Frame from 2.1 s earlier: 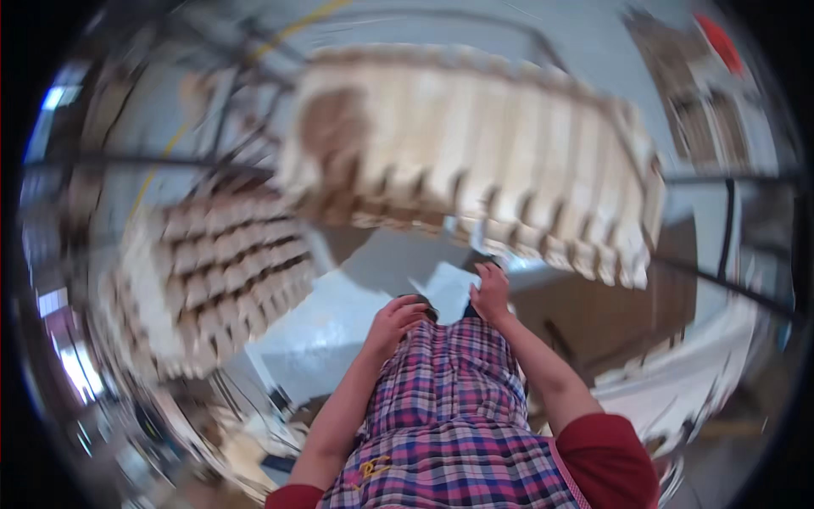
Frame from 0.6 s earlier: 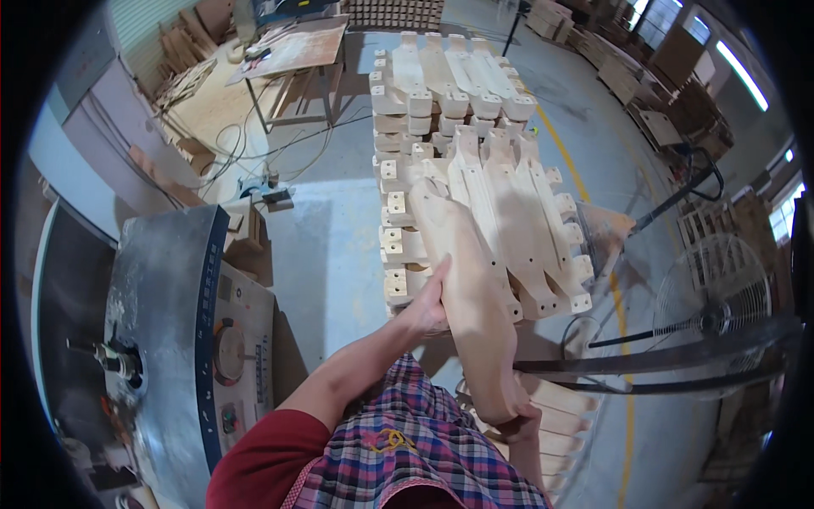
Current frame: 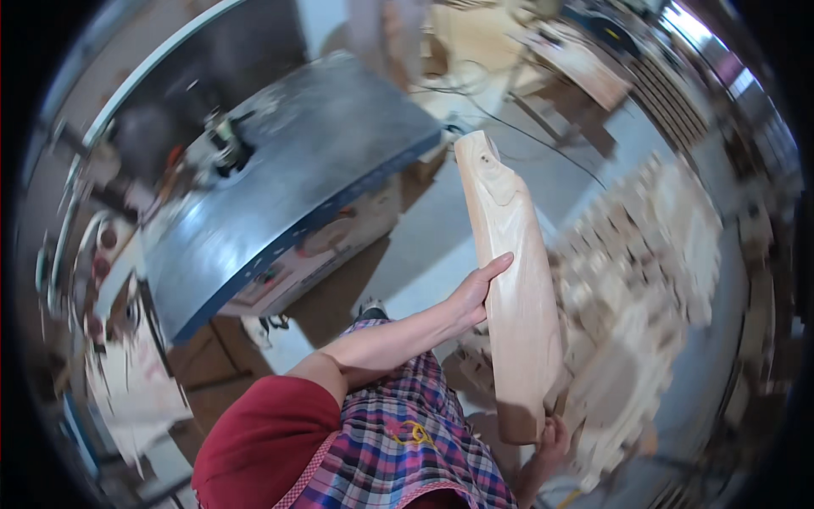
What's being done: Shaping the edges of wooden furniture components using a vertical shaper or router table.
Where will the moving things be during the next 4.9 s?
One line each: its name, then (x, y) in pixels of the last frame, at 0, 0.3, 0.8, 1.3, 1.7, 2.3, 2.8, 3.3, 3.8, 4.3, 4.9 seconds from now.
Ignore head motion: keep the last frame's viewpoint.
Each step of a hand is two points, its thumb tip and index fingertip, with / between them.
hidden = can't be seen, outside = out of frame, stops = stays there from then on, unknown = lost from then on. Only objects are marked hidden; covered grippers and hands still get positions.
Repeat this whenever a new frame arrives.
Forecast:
shaped light wooden board: (516, 282) (406, 180) (335, 144) (317, 114) (308, 120) (308, 123) (308, 131) (294, 137) (278, 147) (250, 198) (203, 236)
left hand: (508, 259)/(517, 268) (388, 163)/(402, 170) (326, 141)/(339, 149) (299, 113)/(309, 119) (296, 120)/(304, 127) (288, 129)/(294, 135) (295, 135)/(299, 142) (279, 141)/(295, 150) (261, 157)/(283, 163) (226, 223)/(242, 223) (182, 272)/(192, 270)
right hand: (546, 430)/(550, 416) (462, 284)/(497, 234) (409, 177)/(406, 149) (392, 133)/(389, 112) (387, 123)/(380, 103) (390, 118)/(379, 100) (391, 115)/(377, 98) (373, 109)/(357, 97) (356, 120)/(344, 106) (277, 176)/(287, 195) (215, 206)/(224, 222)

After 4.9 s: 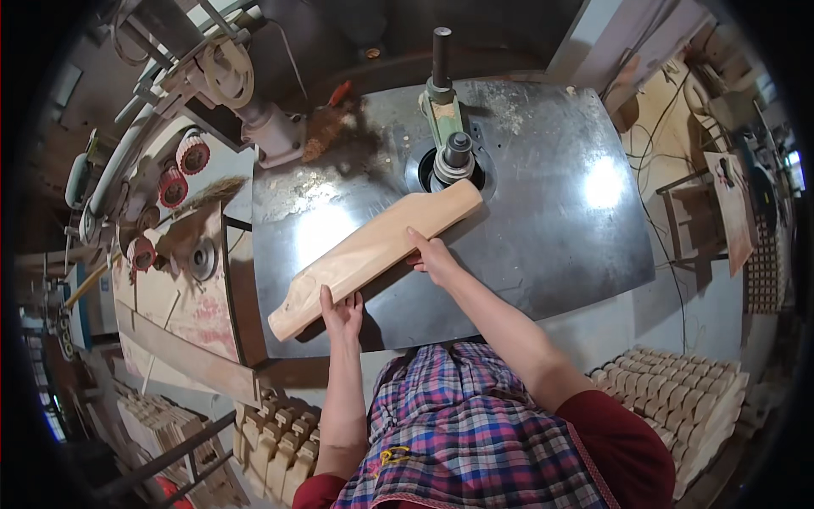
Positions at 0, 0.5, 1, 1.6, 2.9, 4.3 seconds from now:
shaped light wooden board: (373, 252) (364, 257) (371, 246) (360, 251) (352, 233) (560, 216)
left hand: (324, 285)/(336, 281) (313, 291)/(326, 288) (320, 283)/(333, 280) (305, 292)/(317, 286) (322, 284)/(335, 277) (541, 216)/(539, 220)
right hand: (411, 228)/(408, 246) (401, 244)/(398, 255) (403, 232)/(399, 239) (391, 236)/(385, 245) (344, 252)/(342, 263) (602, 265)/(603, 224)

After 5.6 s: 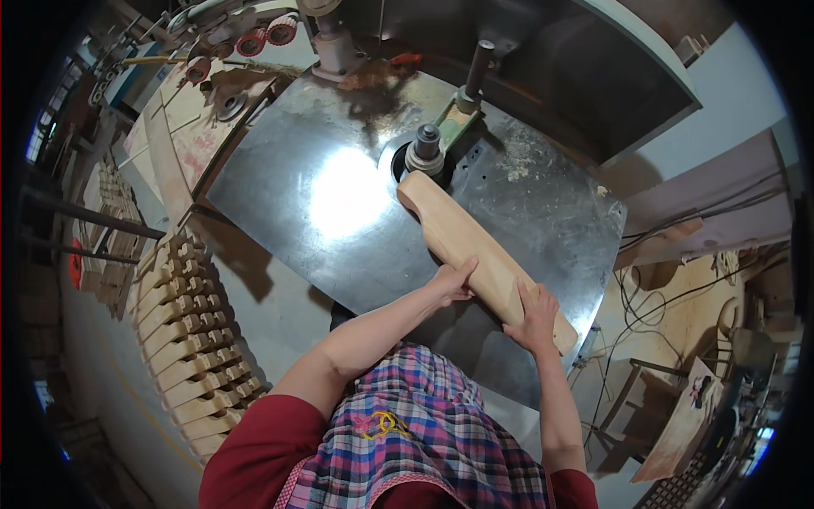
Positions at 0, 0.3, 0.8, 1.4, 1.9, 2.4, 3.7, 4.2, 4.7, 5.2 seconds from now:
shaped light wooden board: (481, 256) (476, 244) (423, 237) (336, 179) (302, 172) (299, 160) (159, 345) (116, 339) (109, 341) (106, 292)
left hand: (475, 262)/(470, 277) (458, 241)/(455, 258) (398, 224)/(407, 233) (299, 194)/(306, 200) (261, 190)/(272, 195) (252, 180)/(261, 184) (191, 338)/(203, 327) (139, 337)/(143, 335) (143, 318)/(145, 319) (141, 307)/(141, 309)
right hand: (509, 325)/(518, 282) (501, 309)/(508, 264) (437, 298)/(452, 292) (401, 209)/(389, 223) (352, 195)/(350, 211) (337, 175)/(336, 191) (205, 316)/(184, 298) (142, 338)/(124, 336) (141, 291)/(126, 299) (148, 266)/(146, 256)

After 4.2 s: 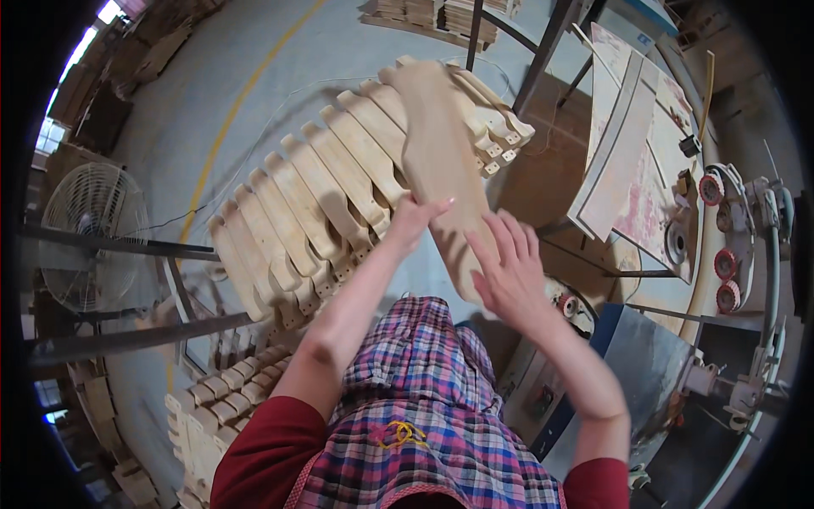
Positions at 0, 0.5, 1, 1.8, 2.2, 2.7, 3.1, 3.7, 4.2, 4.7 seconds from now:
shaped light wooden board: (445, 172) (428, 141) (451, 46) (457, 67) (464, 72) (413, 88) hidden hidden hidden hidden
shaped light wooden board: hidden hidden hidden hidden hidden hidden hidden (242, 478) (255, 475) outside
left hand: (444, 203)/(441, 194) (465, 186)/(456, 176) (456, 139)/(449, 133) (447, 186)/(440, 185) unknown
right hand: (479, 272)/(475, 229) (516, 192)/(493, 149) (498, 122)/(504, 108) (486, 123)/(496, 108) (497, 125)/(506, 116) (466, 219)/(463, 210) (379, 316)/(368, 315) (244, 430)/(231, 436) (250, 434)/(255, 426) (243, 445)/(256, 444)

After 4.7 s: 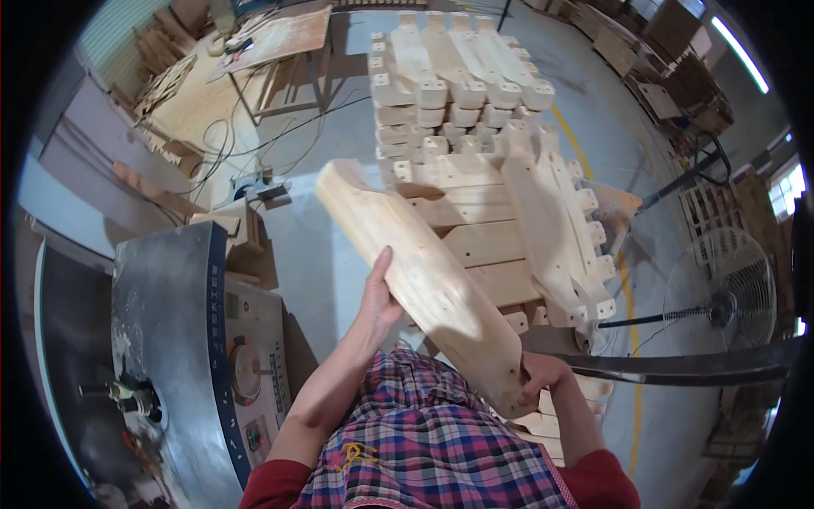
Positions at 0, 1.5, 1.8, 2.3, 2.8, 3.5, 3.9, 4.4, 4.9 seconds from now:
shaped light wooden board: (430, 282) (156, 324) (156, 324) (161, 321) (157, 323) (154, 342) (158, 366) (182, 413) (194, 458)
left hand: (391, 250)/(415, 253) (145, 342)/(153, 337) (149, 341)/(157, 337) (156, 333)/(164, 330) (150, 331)/(164, 328) (149, 349)/(163, 341) (160, 377)/(172, 366) (203, 455)/(208, 446) (219, 497)/(225, 489)
right hand: (521, 397)/(505, 382) (195, 282)/(175, 268) (192, 274)/(170, 264) (191, 257)/(168, 254) (171, 244)/(149, 253) (149, 261)/(135, 276) (149, 288)/(134, 299) (161, 375)/(179, 384) (171, 429)/(190, 431)

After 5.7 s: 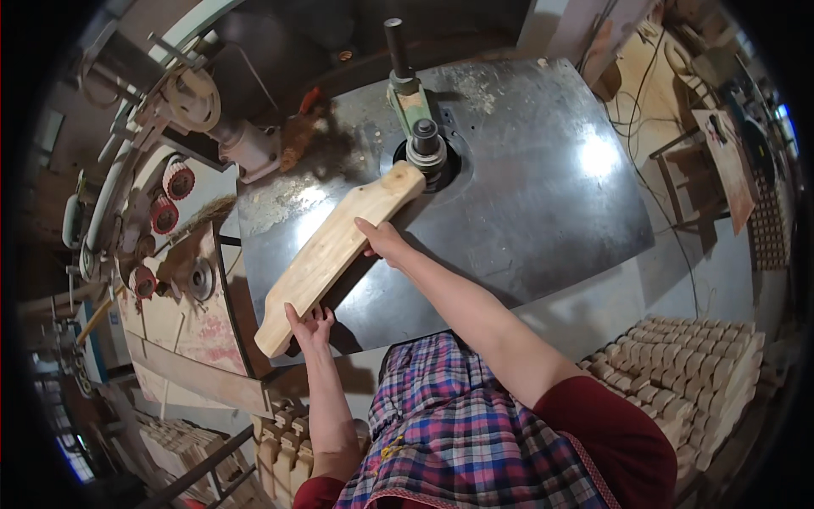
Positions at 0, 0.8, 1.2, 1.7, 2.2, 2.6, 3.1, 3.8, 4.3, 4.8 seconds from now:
shaped light wooden board: (333, 251) (341, 248) (338, 276) (469, 254) (546, 193) (532, 188) (508, 185) (416, 227) (369, 262) (345, 260)
left hand: (290, 305)/(305, 303) (314, 310)/(328, 304) (358, 346)/(370, 334) (444, 256)/(447, 256) (524, 196)/(524, 201) (514, 191)/(517, 199) (487, 190)/(493, 201) (374, 262)/(383, 259) (327, 309)/(335, 304) (308, 308)/(319, 304)
right hand: (365, 221)/(366, 240) (342, 253)/(346, 265) (352, 300)/(351, 302) (499, 237)/(501, 237) (610, 228)/(598, 188) (599, 219)/(586, 181) (576, 210)/(559, 175) (468, 199)/(463, 226) (416, 226)/(417, 245) (386, 223)/(387, 242)

